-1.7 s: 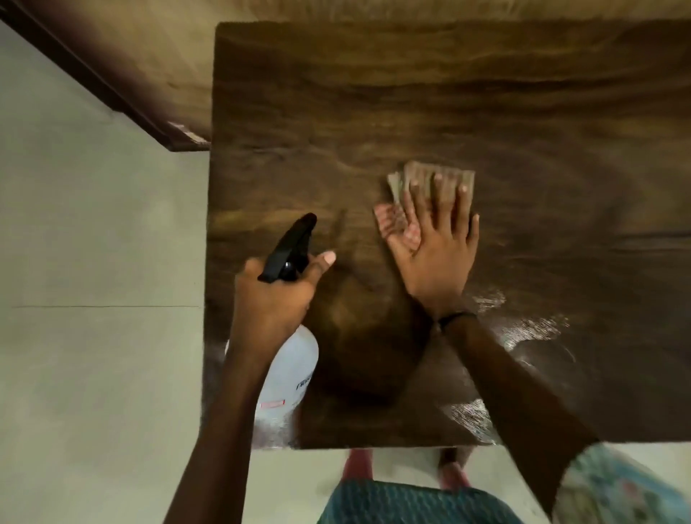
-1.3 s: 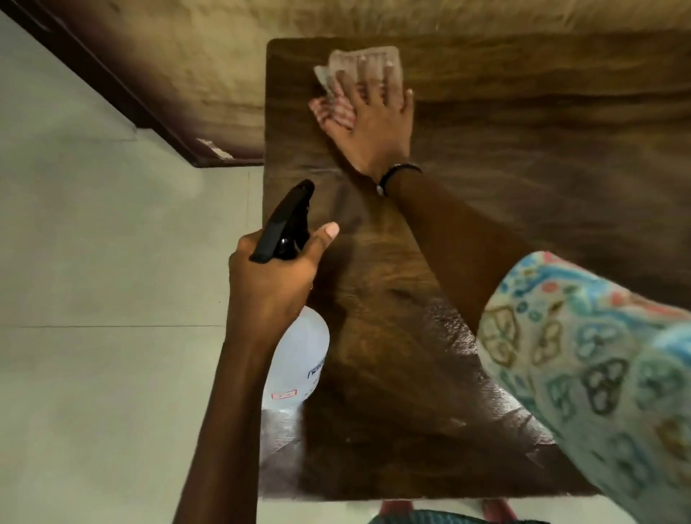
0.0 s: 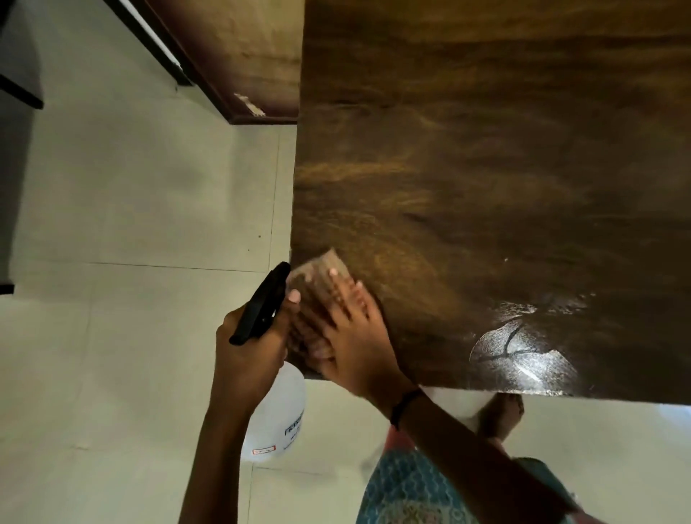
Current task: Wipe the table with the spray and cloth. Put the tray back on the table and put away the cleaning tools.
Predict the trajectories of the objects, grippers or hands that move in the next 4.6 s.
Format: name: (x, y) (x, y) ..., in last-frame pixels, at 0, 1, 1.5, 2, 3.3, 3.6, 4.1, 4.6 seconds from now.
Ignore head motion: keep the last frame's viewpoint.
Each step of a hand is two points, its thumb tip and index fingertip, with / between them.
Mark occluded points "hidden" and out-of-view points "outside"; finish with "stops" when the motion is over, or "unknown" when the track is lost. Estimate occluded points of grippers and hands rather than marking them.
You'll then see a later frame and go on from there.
white spray bottle with black trigger: (270, 378) (317, 327) (313, 332) (310, 336) hidden hidden hidden hidden
red and beige checked cloth: (320, 300) (406, 305) (389, 310) (389, 306) hidden hidden hidden hidden
left hand: (295, 289)/(293, 286) (326, 270)/(321, 274) unknown
right hand: (307, 340)/(296, 297) (363, 337)/(392, 294) (348, 354)/(365, 301) (351, 380)/(364, 309) unknown

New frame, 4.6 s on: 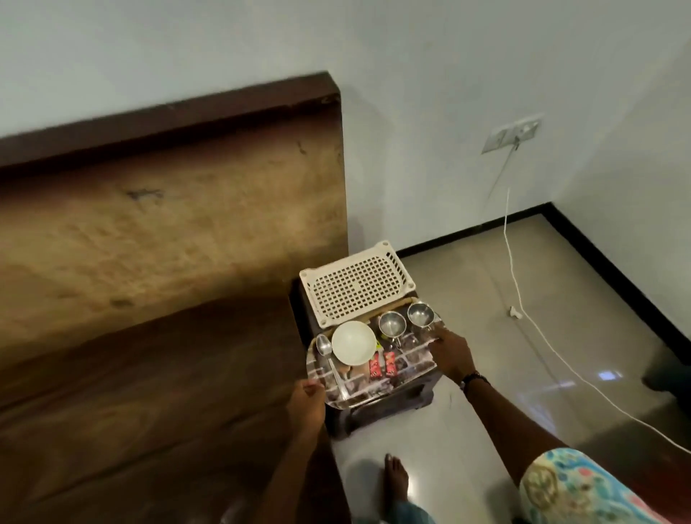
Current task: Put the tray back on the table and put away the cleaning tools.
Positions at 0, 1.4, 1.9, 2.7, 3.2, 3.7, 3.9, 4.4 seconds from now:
patterned tray with bowl, cups and spoon: (375, 355) (312, 389) (135, 480) outside outside (20, 513) stops
left hand: (321, 392)/(322, 389) (222, 434)/(212, 422) outside outside outside outside outside outside
right hand: (431, 341)/(428, 341) (391, 370)/(392, 364) (230, 451)/(232, 433) outside (70, 512)/(99, 496) (95, 491)/(120, 475) (98, 490)/(118, 478) (81, 497)/(100, 478)

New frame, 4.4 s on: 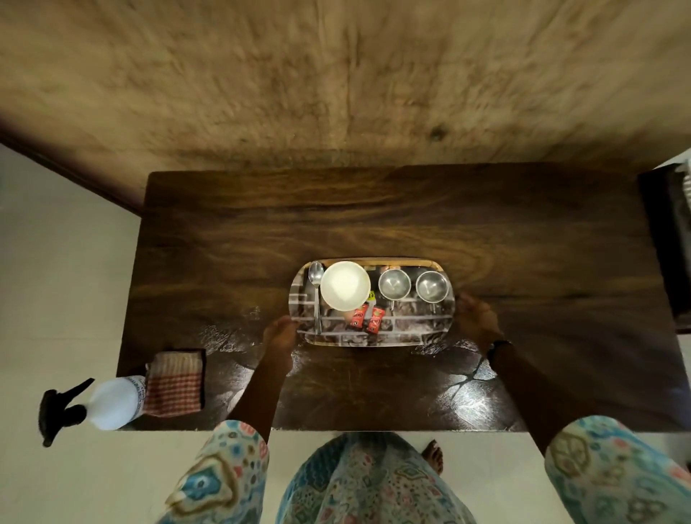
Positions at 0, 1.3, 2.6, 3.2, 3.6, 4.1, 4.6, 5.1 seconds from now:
white spray bottle with black trigger: (100, 405) (100, 405) (106, 403) (131, 436) (370, 475) outside outside outside
red and beige checked cloth: (174, 382) (174, 382) (171, 384) (219, 400) (470, 424) outside outside outside
left hand: (301, 325)/(303, 320) (220, 500)/(201, 470) (82, 387)/(104, 381) (122, 414)/(122, 404) (379, 428)/(363, 392) outside outside outside
right hand: (458, 310)/(459, 299) (349, 396)/(327, 397) (172, 376)/(188, 362) (217, 395)/(221, 378) (481, 412)/(460, 386) outside outside outside

